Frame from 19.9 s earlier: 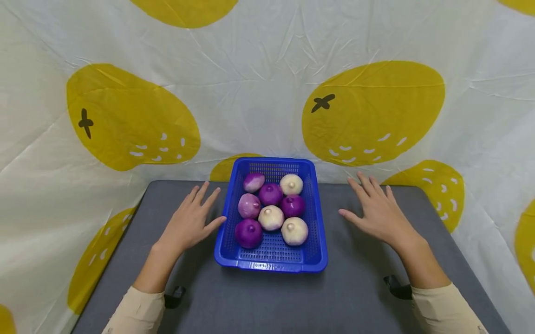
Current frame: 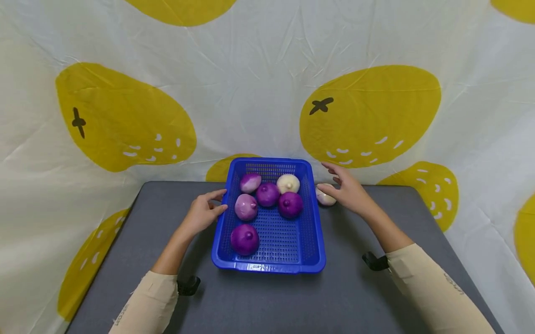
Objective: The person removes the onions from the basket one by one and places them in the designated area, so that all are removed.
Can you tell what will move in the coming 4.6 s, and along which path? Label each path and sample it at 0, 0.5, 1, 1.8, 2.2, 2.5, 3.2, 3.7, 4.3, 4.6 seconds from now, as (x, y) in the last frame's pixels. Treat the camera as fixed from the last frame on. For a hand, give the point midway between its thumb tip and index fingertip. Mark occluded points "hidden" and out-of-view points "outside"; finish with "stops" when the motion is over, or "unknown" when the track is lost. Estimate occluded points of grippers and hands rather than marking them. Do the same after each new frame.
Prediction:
large purple onion: (245, 239) (245, 239) (245, 239) (245, 239) (243, 244) (244, 245) (250, 238) (268, 218) (310, 194) (333, 187)
right hand: (326, 175) (296, 177) (260, 210) (248, 233) (246, 241) (246, 245) (251, 239) (271, 218) (315, 193) (339, 185)

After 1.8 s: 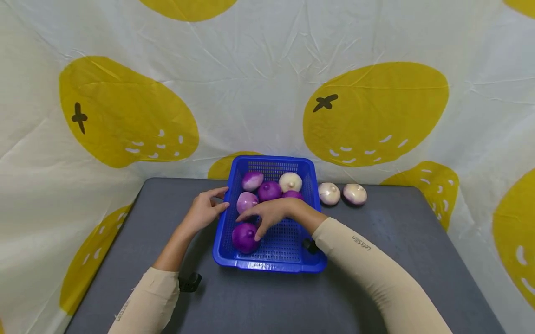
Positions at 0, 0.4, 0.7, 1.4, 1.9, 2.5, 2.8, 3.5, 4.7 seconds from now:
large purple onion: (246, 238) (245, 242) (246, 243) (251, 236) (271, 216) (313, 192) (336, 186) (378, 182) (382, 193)
right hand: (250, 231) (248, 239) (247, 244) (252, 237) (273, 217) (317, 191) (343, 184) (388, 178) (395, 189)

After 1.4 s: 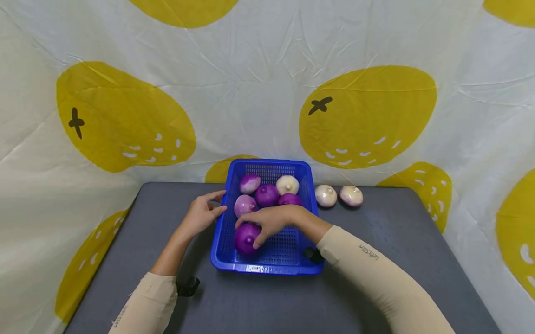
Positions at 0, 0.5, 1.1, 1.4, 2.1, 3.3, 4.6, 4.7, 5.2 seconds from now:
large purple onion: (248, 238) (267, 217) (309, 193) (332, 187) (373, 183) (378, 194) stops
right hand: (249, 239) (269, 218) (314, 193) (338, 185) (383, 179) (391, 191) (393, 193) stops

